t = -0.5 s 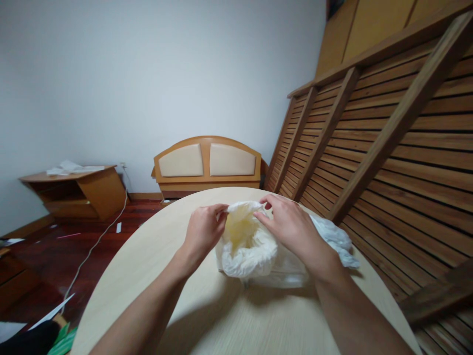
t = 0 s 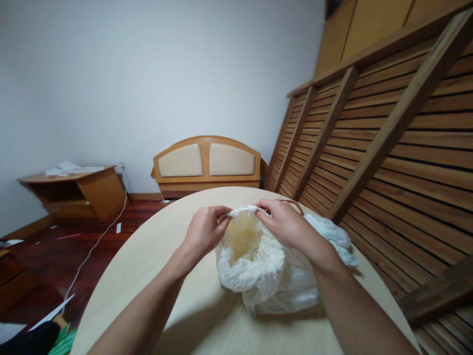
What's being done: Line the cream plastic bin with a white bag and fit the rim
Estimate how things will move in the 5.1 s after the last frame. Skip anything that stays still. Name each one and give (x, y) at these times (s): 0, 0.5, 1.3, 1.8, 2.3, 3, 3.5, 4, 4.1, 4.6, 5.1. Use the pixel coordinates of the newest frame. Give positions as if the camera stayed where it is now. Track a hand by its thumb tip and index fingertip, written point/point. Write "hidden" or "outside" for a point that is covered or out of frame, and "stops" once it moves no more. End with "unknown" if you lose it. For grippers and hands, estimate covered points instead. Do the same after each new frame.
white plastic bag: (260, 264) (260, 270) (252, 259) (251, 260) (250, 254) (246, 261) (249, 269) (249, 267) (248, 260) (234, 229) (238, 226)
cream plastic bin: (247, 251) (248, 257) (244, 252) (245, 254) (240, 251) (239, 253) (244, 260) (244, 258) (242, 252) (231, 226) (231, 226)
left hand: (230, 218)/(237, 216) (226, 224)/(236, 222) (230, 220)/(232, 222) (238, 224)/(238, 207) (230, 212)/(235, 212) (233, 213)/(239, 212) (238, 217)/(244, 215) (236, 217)/(243, 214) (231, 213)/(236, 211) (210, 198)/(213, 194) (211, 198)/(214, 196)
right hand: (257, 211)/(248, 211) (256, 216)/(244, 214) (251, 221)/(242, 208) (248, 219)/(239, 218) (267, 227)/(253, 221) (264, 208)/(251, 206) (255, 225)/(248, 227) (254, 205)/(250, 206) (257, 204)/(260, 209) (263, 233)/(255, 214) (274, 209)/(271, 208)

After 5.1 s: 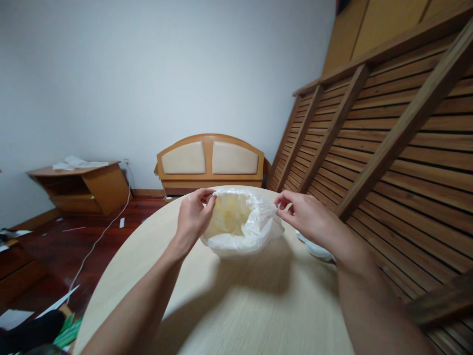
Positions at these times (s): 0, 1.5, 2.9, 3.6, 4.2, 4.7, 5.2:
white plastic bag: (241, 225) (238, 240) (238, 229) (244, 225) (246, 224) (246, 246) (239, 269)
cream plastic bin: (234, 224) (238, 238) (237, 228) (242, 223) (244, 222) (246, 239) (246, 252)
left hand: (215, 196)/(217, 194) (215, 203)/(215, 205) (214, 199)/(215, 198) (222, 205)/(224, 202) (224, 207)/(224, 206) (246, 216)/(243, 194) (233, 212)/(236, 211)
right hand: (278, 209)/(275, 208) (244, 235)/(244, 229) (257, 217)/(260, 204) (263, 219)/(268, 220) (269, 207)/(267, 207) (267, 211)/(260, 208) (250, 221)/(246, 208)

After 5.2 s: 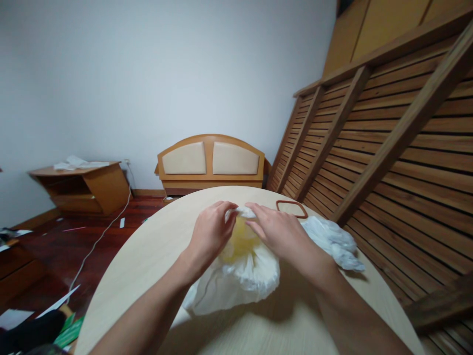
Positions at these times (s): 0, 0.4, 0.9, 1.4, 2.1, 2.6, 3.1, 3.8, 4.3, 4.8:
white plastic bag: (240, 269) (241, 273) (236, 277) (247, 282) (246, 285) (252, 275) (252, 272) (251, 271) (249, 280) (251, 262)
cream plastic bin: (247, 252) (248, 253) (245, 258) (249, 267) (249, 271) (255, 257) (255, 258) (253, 254) (254, 262) (251, 248)
left hand: (235, 212)/(238, 211) (231, 213)/(238, 209) (237, 214)/(241, 209) (243, 219)/(250, 214) (245, 221)/(252, 216) (238, 216)/(243, 213) (242, 216)/(249, 209) (240, 212)/(244, 206) (272, 248)/(266, 232) (254, 243)/(262, 232)
right hand: (252, 221)/(247, 208) (265, 220)/(255, 204) (251, 235)/(244, 239) (250, 245)/(242, 246) (248, 247)/(242, 249) (263, 215)/(257, 204) (254, 218)/(241, 215) (260, 209)/(253, 208) (258, 210)/(252, 211) (263, 208)/(261, 206)

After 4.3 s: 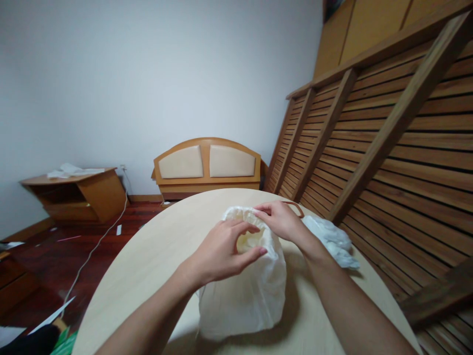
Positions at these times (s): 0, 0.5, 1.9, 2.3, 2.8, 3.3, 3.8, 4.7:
white plastic bag: (245, 282) (248, 264) (242, 258) (242, 260) (244, 259) (240, 257) (239, 257) (237, 240)
cream plastic bin: (250, 264) (247, 250) (243, 249) stops
left hand: (266, 249)/(260, 234) (250, 245)/(257, 233) (236, 262)/(217, 229) (233, 256)/(206, 224) (235, 256)/(209, 223) (231, 255)/(214, 227) (225, 252)/(219, 229) (219, 248)/(222, 227)
right hand: (253, 212)/(248, 213) (258, 209)/(257, 207) (256, 250)/(261, 225) (255, 250)/(272, 215) (260, 256)/(266, 217) (254, 257)/(266, 220) (256, 258)/(262, 235) (273, 210)/(272, 208)

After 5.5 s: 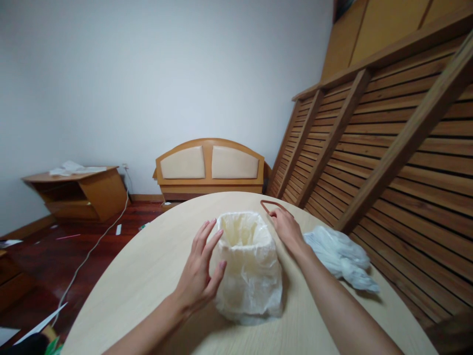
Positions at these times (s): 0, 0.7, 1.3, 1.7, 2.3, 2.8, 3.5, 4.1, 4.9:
brown plastic bin rim: (276, 210) (258, 192) (254, 208) (251, 213) (251, 220) (253, 220) (254, 230) (249, 226) (249, 227)
left hand: (221, 256)/(224, 231) (225, 222)/(222, 220) (233, 201)/(230, 198) (233, 203)/(231, 209) (232, 203)/(227, 197) (240, 214)/(234, 198) (250, 259)/(242, 204) (244, 248)/(237, 202) (246, 243)/(239, 204)
right hand: (274, 217)/(270, 216) (265, 207)/(253, 200) (243, 237)/(233, 235) (258, 219)/(250, 217) (269, 210)/(264, 199) (269, 216)/(262, 209) (267, 218)/(258, 212) (264, 235)/(256, 204) (264, 247)/(256, 211)

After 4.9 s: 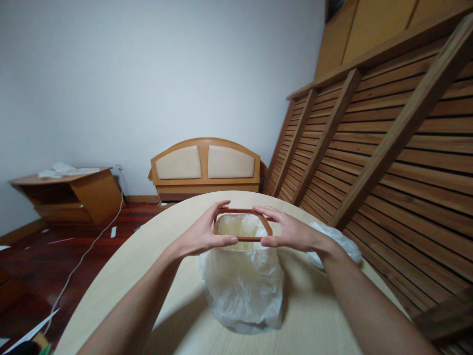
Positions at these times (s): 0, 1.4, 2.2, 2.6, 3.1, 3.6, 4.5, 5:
left hand: (239, 240)/(233, 202) (239, 248)/(233, 206) (236, 252)/(233, 206) (234, 256)/(234, 209) stops
right hand: (257, 243)/(250, 209) (258, 255)/(247, 212) (259, 258)/(248, 212) (261, 260)/(248, 212) stops

